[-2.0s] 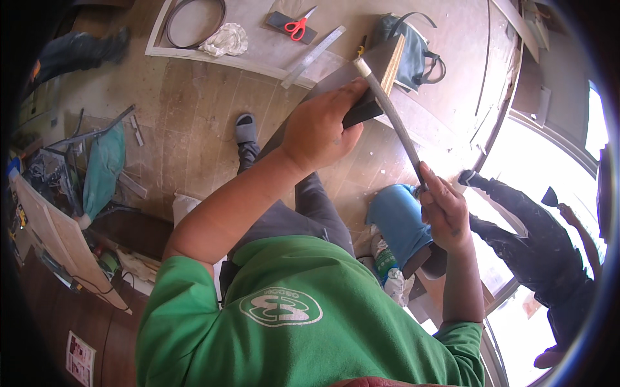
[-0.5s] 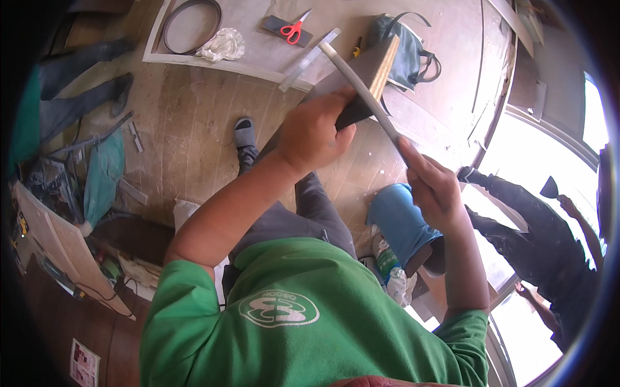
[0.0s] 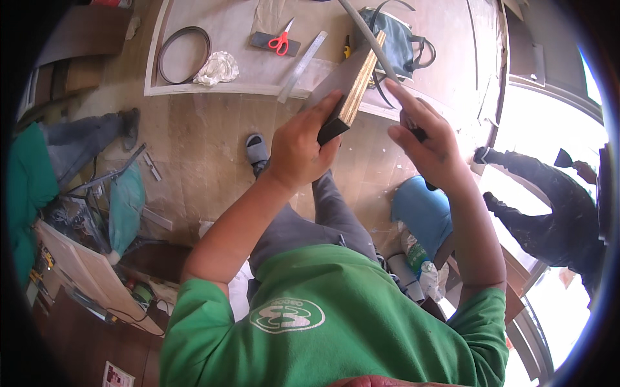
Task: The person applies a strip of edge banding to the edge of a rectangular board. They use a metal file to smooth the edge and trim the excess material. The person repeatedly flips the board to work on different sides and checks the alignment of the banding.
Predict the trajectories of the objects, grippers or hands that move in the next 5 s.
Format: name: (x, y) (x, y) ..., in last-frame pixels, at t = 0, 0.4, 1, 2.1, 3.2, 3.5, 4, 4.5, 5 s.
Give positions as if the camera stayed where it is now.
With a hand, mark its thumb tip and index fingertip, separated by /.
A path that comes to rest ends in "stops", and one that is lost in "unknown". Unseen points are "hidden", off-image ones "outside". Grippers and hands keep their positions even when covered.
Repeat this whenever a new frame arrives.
dark laminated plywood board: (344, 89) (343, 89) (346, 100) (352, 90) (341, 9) outside (461, 4) (548, 151) (394, 100)
metal file with black handle: (389, 75) (362, 72) (360, 73) (364, 65) (508, 180) (505, 177) (499, 167) (567, 188) (503, 92)
left hand: (336, 130)/(338, 93) (335, 142)/(336, 100) (337, 156)/(323, 142) (324, 155)/(307, 110) (147, 27)/outside (105, 24)/outside (127, 66)/outside (204, 224)/(315, 99) (269, 146)/(282, 126)
right hand: (393, 128)/(387, 84) (353, 132)/(353, 82) (347, 136)/(349, 94) (349, 124)/(349, 86) (493, 168)/(488, 172) (489, 168)/(483, 169) (493, 156)/(484, 148) (580, 176)/(575, 158) (495, 74)/(480, 69)

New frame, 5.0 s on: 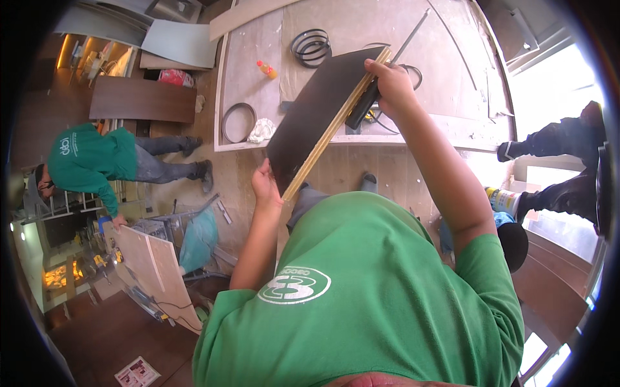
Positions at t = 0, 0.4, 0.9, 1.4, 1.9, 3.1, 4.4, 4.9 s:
dark laminated plywood board: (320, 114) (327, 111) (327, 109) (318, 101) (330, 93) stops
metal file with black handle: (390, 66) (354, 62) (330, 53) (331, 50) (374, 108) (330, 148) (329, 133) (328, 122)
left hand: (269, 159)/(277, 150) (325, 167)/(310, 148) (339, 153)/(330, 138) (334, 146)/(321, 126) (337, 139)/(325, 118) (335, 123)/(326, 107) stops
right hand: (366, 60)/(364, 64) (333, 72)/(337, 76) (317, 62)/(325, 65) (316, 55)/(328, 58) (357, 112)/(366, 109) (334, 168)/(333, 144) (333, 149)/(331, 126) (333, 139)/(330, 118)

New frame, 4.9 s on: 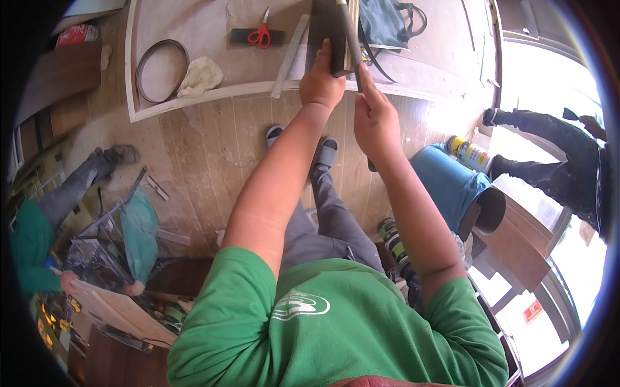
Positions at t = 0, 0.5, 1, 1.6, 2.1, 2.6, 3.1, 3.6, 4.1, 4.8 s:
dark laminated plywood board: (332, 24) (331, 23) (329, 23) (333, 23) (323, 13) (377, 53) (503, 234) (530, 262) (538, 258) (536, 255)
metal file with black handle: (357, 73) (361, 65) (354, 84) (350, 74) (387, 151) (455, 140) (548, 188) (546, 224) (550, 231) (548, 236)
left hand: (339, 70)/(323, 42) (336, 70)/(322, 42) (334, 71)/(320, 42) (334, 73)/(322, 43) (328, 56)/(309, 35) (338, 165)/(322, 148) (428, 373)/(431, 352) unknown
right hand: (362, 102)/(363, 67) (362, 98)/(364, 63) (358, 110)/(358, 73) (355, 98)/(353, 63) (382, 162)/(392, 144) (449, 127)/(438, 132) (554, 180)/(547, 151) (553, 219)/(549, 199) (552, 228)/(549, 212) (551, 232)/(551, 215)

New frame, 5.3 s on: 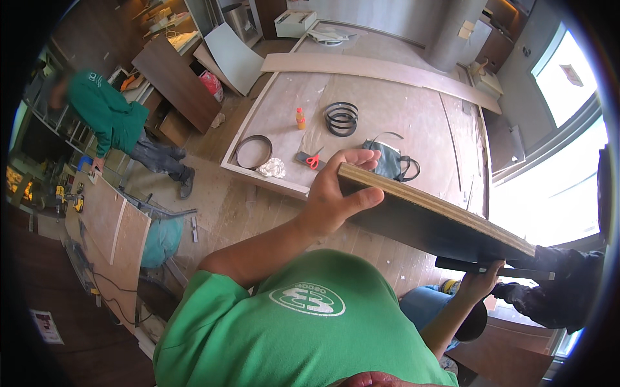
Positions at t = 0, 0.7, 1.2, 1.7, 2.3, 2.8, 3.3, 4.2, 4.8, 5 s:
dark laminated plywood board: (431, 221) (432, 224) (402, 221) (388, 220) (416, 231) (414, 237) (415, 244) (409, 237) (349, 171) (351, 156)
metal file with black handle: (502, 271) (503, 273) (480, 267) (475, 267) (483, 268) (470, 257) (450, 246) (463, 273) (367, 315) (329, 323)
left hand: (376, 190)/(371, 156) (347, 174)/(374, 151) (288, 148)/(314, 148) (270, 147)/(296, 158) (264, 307)/(317, 302) (307, 262)/(323, 263) (411, 236)/(431, 204) (380, 223)/(389, 210) (344, 173)/(346, 174) (347, 159)/(347, 162)
right hand: (502, 263)/(498, 248) (503, 264)/(498, 249) (474, 253)/(469, 238) (466, 252)/(462, 238) (466, 252)/(467, 246) (450, 246)/(455, 239) (438, 243)/(445, 236) (443, 258)/(447, 252) (361, 308)/(357, 310) (324, 317)/(321, 320)

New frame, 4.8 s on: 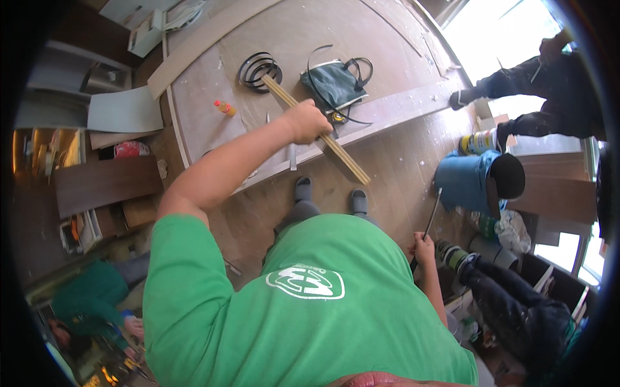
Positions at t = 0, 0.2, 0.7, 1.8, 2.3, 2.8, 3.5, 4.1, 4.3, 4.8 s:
dark laminated plywood board: (316, 130) (303, 111) (301, 108) (297, 102) (295, 101) (295, 102) (297, 104) stops
metal file with black handle: (425, 234) (400, 262) (379, 294) (375, 293) (377, 291) (380, 290) (380, 285) (381, 269) (385, 266) (387, 260)
left hand: (313, 136)/(316, 136) (302, 117)/(304, 119) (298, 109)/(301, 110) (292, 101)/(296, 101) (291, 100)/(295, 100) (291, 102)/(293, 102) (292, 104)/(296, 104) (298, 114)/(302, 110) (298, 116)/(302, 111) (300, 116)/(306, 107)
right hand: (417, 232)/(414, 235) (392, 261)/(392, 265) (370, 291)/(367, 294) (366, 291)/(364, 295) (368, 290)/(366, 294) (371, 288)/(370, 292) (370, 284)/(370, 288) (369, 272)/(374, 274) (372, 268)/(376, 271) (370, 266)/(377, 266)

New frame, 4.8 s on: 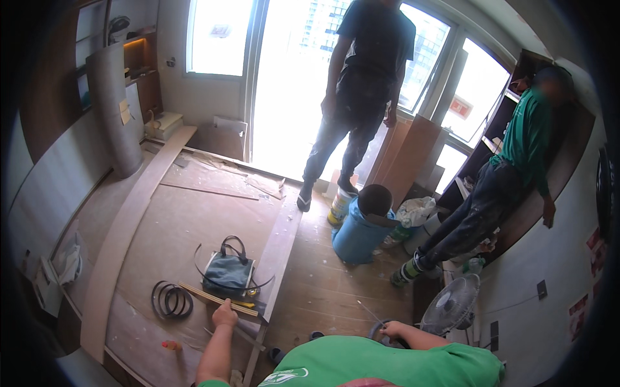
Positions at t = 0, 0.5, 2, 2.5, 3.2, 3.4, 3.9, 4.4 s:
dark laminated plywood board: (221, 301) (221, 303) (220, 304) (221, 303) (235, 305) stops
metal file with black handle: (380, 322) (378, 322) (379, 307) (327, 305) (291, 310) (288, 306) (265, 299) (291, 307)
left hand: (232, 311)/(228, 301) (236, 313)/(233, 303) (237, 305)/(224, 309) (231, 297)/(209, 301) (226, 292)/(203, 294) stops
right hand: (377, 336)/(380, 332) (376, 336)/(379, 332) (375, 314)/(383, 316) (335, 314)/(338, 312) (302, 315)/(288, 306) (289, 315)/(288, 310) (258, 305)/(262, 305) (298, 313)/(290, 304)

